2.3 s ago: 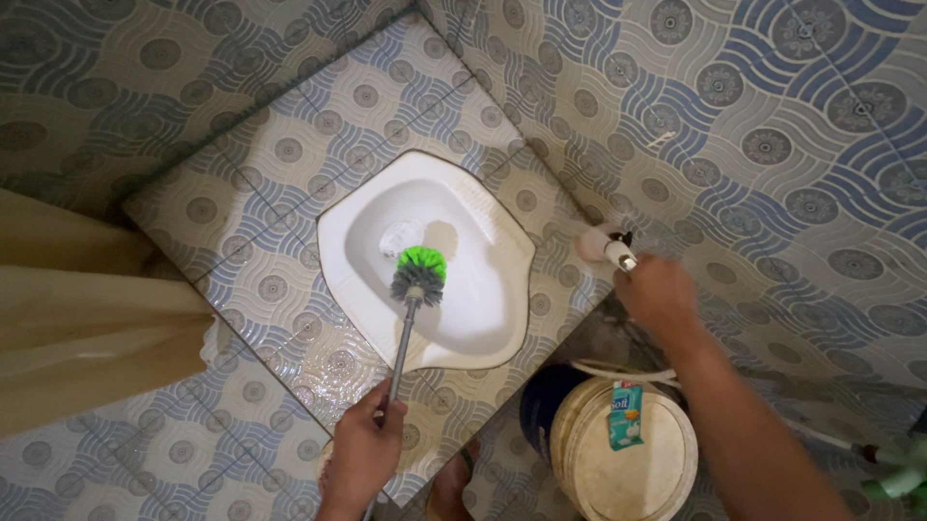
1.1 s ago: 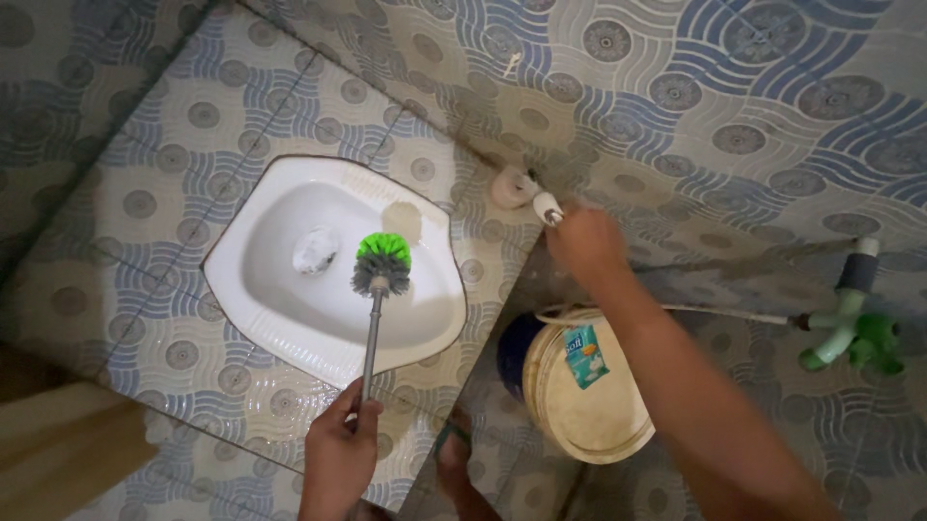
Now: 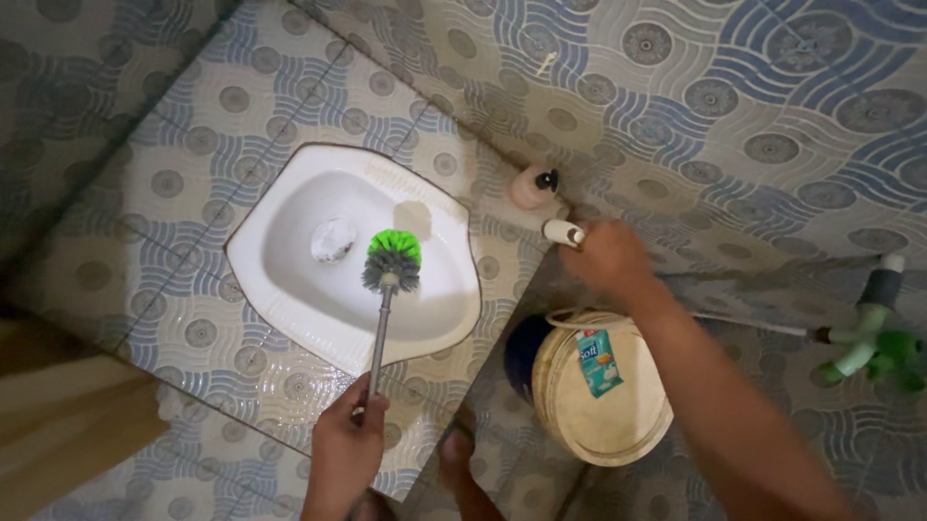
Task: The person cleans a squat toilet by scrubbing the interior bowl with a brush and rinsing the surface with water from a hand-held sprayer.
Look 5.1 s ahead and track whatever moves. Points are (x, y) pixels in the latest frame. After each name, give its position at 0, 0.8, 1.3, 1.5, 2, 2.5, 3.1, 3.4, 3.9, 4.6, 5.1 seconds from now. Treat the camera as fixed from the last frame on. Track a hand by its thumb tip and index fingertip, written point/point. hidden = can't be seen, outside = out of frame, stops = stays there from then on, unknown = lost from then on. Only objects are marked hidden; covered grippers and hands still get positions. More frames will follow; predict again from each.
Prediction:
green and grey toilet brush: (385, 307) (348, 353) (345, 411) (338, 435) (337, 451) (337, 454) (326, 462) (317, 471) (309, 475) (306, 473) (267, 474)
white hand-held sprayer with hose: (568, 234) (554, 298) (553, 357) (546, 388) (529, 410) (525, 421) (502, 439) (511, 385) (500, 393) (479, 401) (446, 356)
left hand: (378, 396)/(370, 374) (353, 449)/(345, 422) (348, 512)/(340, 481) outside/(336, 504) outside outside outside outside outside outside outside
right hand: (564, 245)/(578, 242) (549, 323)/(571, 304) (557, 370)/(559, 348) (546, 402)/(549, 387) (534, 426)/(544, 413) (533, 436)/(544, 422) (507, 453)/(513, 438) (511, 397)/(523, 380) (495, 408)/(500, 393) (474, 422)/(484, 401) (440, 377)/(445, 353)

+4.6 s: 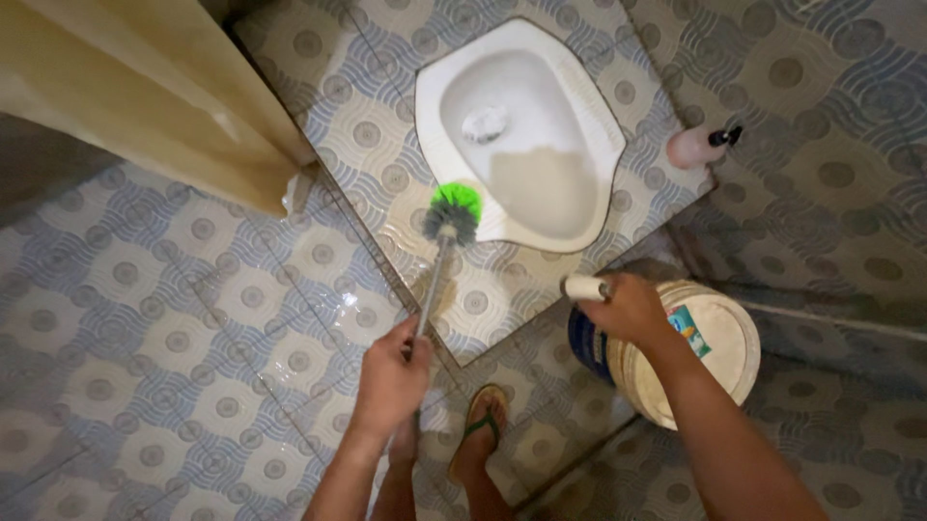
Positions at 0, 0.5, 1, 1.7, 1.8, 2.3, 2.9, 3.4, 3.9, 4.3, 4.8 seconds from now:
green and grey toilet brush: (442, 255) (410, 239) (395, 238) (399, 256) (399, 256) (392, 245) (371, 260) (361, 263) (358, 277) (356, 271) (347, 262)
white hand-held sprayer with hose: (589, 288) (594, 224) (555, 267) (561, 230) (560, 219) (530, 237) (539, 164) (517, 152) (507, 152) (492, 75) outside
left hand: (423, 340)/(419, 315) (395, 328)/(391, 307) (386, 329)/(384, 306) (388, 332)/(390, 315) (389, 331)/(392, 315) (387, 314)/(389, 301) (370, 328)/(369, 316) (362, 336)/(364, 324) (359, 350)/(362, 336) (360, 346)/(362, 332) (353, 342)/(357, 330)
right hand: (579, 301)/(591, 292) (583, 237)/(590, 225) (549, 283)/(561, 277) (550, 237)/(560, 227) (549, 230)/(560, 222) (519, 249)/(528, 241) (526, 180)/(540, 173) (504, 169)/(515, 167) (496, 168)/(513, 164) (481, 91)/(493, 91) outside

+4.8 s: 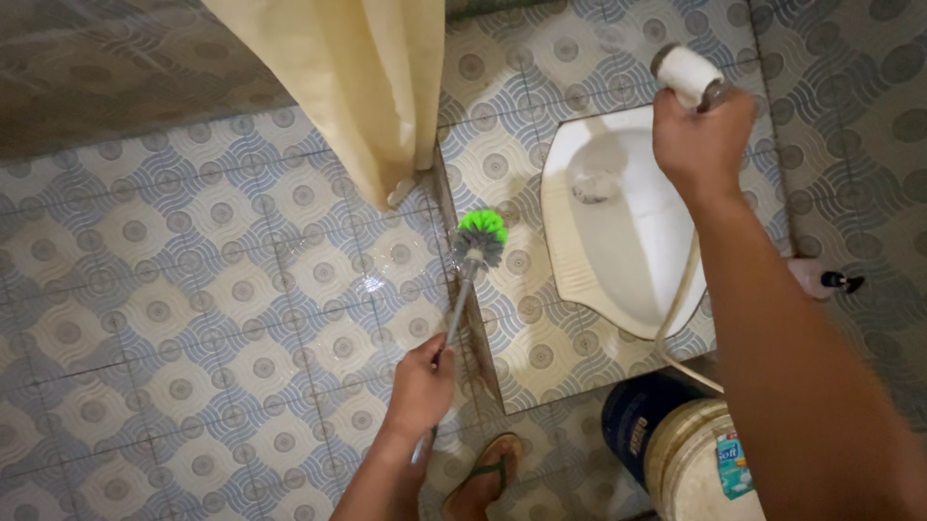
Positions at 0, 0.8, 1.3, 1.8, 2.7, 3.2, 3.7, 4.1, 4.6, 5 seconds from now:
green and grey toilet brush: (469, 276) (473, 275) (483, 283) (504, 291) (557, 287) (572, 284) (573, 272) (571, 265) (574, 263) (564, 263)
white hand-held sprayer with hose: (694, 78) (659, 183) (701, 355) (713, 378) (780, 379) (843, 323) (863, 247) (848, 219) (815, 201) (781, 198)
left hand: (448, 350)/(450, 340) (453, 350)/(452, 338) (454, 357)/(460, 348) (464, 361)/(462, 347) (520, 356)/(512, 340) (537, 351)/(531, 347) (536, 339)/(525, 322) (536, 334)/(528, 321) (539, 330)/(530, 318) (530, 333)/(522, 317)
right hand: (666, 91)/(665, 82) (656, 207)/(680, 215) (700, 374)/(721, 378) (699, 386)/(715, 391) (773, 389)/(784, 404) (829, 328)/(843, 343) (844, 251)/(850, 259) (831, 224)/(833, 229) (798, 206)/(800, 214) (766, 205)/(769, 211)

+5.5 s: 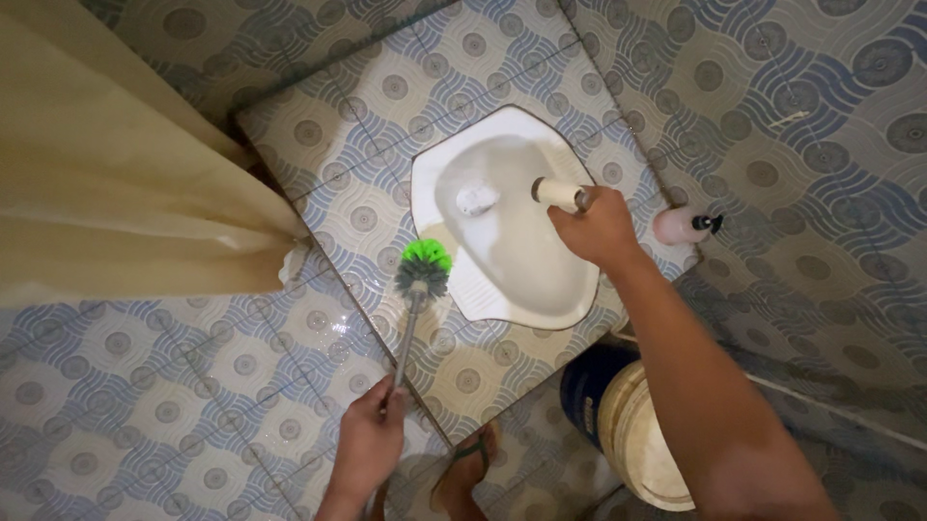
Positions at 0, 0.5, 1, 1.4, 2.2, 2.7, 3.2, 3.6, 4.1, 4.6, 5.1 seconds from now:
white hand-held sprayer with hose: (563, 195) (550, 249) (572, 322) (621, 325) (683, 207) (619, 183) (566, 216) (559, 252) (592, 299) (640, 266) (656, 217)
right hand: (555, 212)/(564, 205) (547, 264)/(559, 258) (575, 335)/(584, 332) (619, 338)/(636, 337) (672, 218)/(690, 225) (606, 196)/(619, 196) (558, 228)/(567, 223) (556, 267)/(568, 265) (598, 312)/(605, 309) (636, 280)/(651, 284) (649, 226)/(663, 235)

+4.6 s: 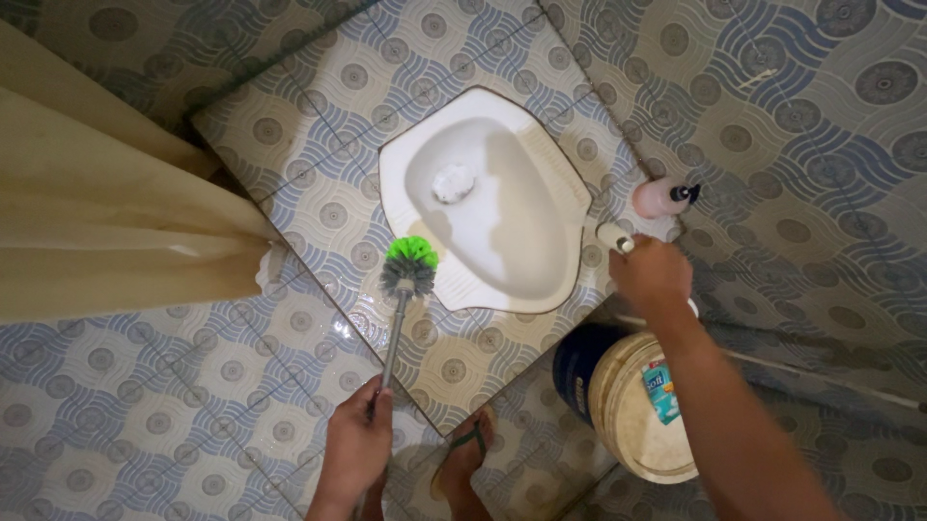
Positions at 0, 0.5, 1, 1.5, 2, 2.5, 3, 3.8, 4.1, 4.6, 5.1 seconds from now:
green and grey toilet brush: (400, 307) (398, 307) (399, 304) (398, 304) (395, 308) (398, 310) (407, 309) (435, 300) (483, 274) (469, 255) (402, 265)
white hand-held sprayer with hose: (617, 239) (627, 188) (606, 166) (555, 193) (545, 232) (584, 289) (630, 267) (586, 308) (541, 355) (518, 342) (505, 211)
left hand: (387, 392)/(386, 378) (385, 394)/(386, 378) (386, 393)/(385, 377) (385, 393)/(386, 377) (382, 396)/(383, 382) (383, 395)/(385, 378) (392, 396)/(395, 382) (421, 367)/(421, 362) (470, 325)/(471, 320) (458, 311)/(465, 313) (404, 339)/(411, 321)
right hand: (613, 254)/(629, 256) (621, 198)/(635, 206) (596, 181)/(606, 184) (546, 204)/(556, 203) (546, 247)/(555, 243) (587, 304)/(595, 298) (630, 282)/(652, 287) (584, 321)/(600, 318) (538, 370)/(545, 353) (515, 354)/(519, 342) (494, 228)/(506, 215)

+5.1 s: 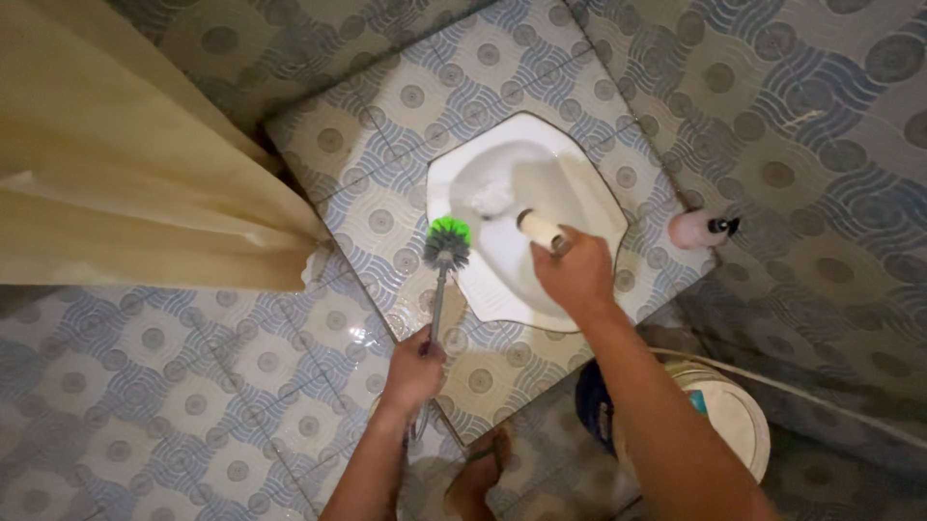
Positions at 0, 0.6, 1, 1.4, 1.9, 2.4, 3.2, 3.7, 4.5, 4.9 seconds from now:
green and grey toilet brush: (442, 276) (468, 277) (523, 284) (559, 290) (533, 292) (521, 306) (532, 305) (531, 288) (504, 285) (505, 292)
white hand-held sprayer with hose: (545, 232) (684, 222) (629, 347) (637, 386) outside outside stops
teal detergent sachet: (698, 404) (698, 404) (698, 404) (698, 404) (698, 404) (698, 404) (698, 404) (698, 404) (640, 403) (631, 408)
left hand: (438, 347)/(445, 331) (452, 345)/(452, 332) (507, 343)/(509, 348) (538, 338)/(538, 339) (503, 345)/(496, 340) (496, 365)/(498, 365) (526, 346)/(523, 334) (529, 323)/(534, 311) (502, 320)/(502, 313) (502, 321)/(501, 315)
right hand: (534, 246)/(546, 236) (675, 238)/(695, 241) (618, 358)/(628, 354) (618, 384)/(634, 386) outside outside (536, 348)/(530, 344) (531, 320)/(531, 305) (639, 411)/(674, 392) (636, 398)/(673, 382)

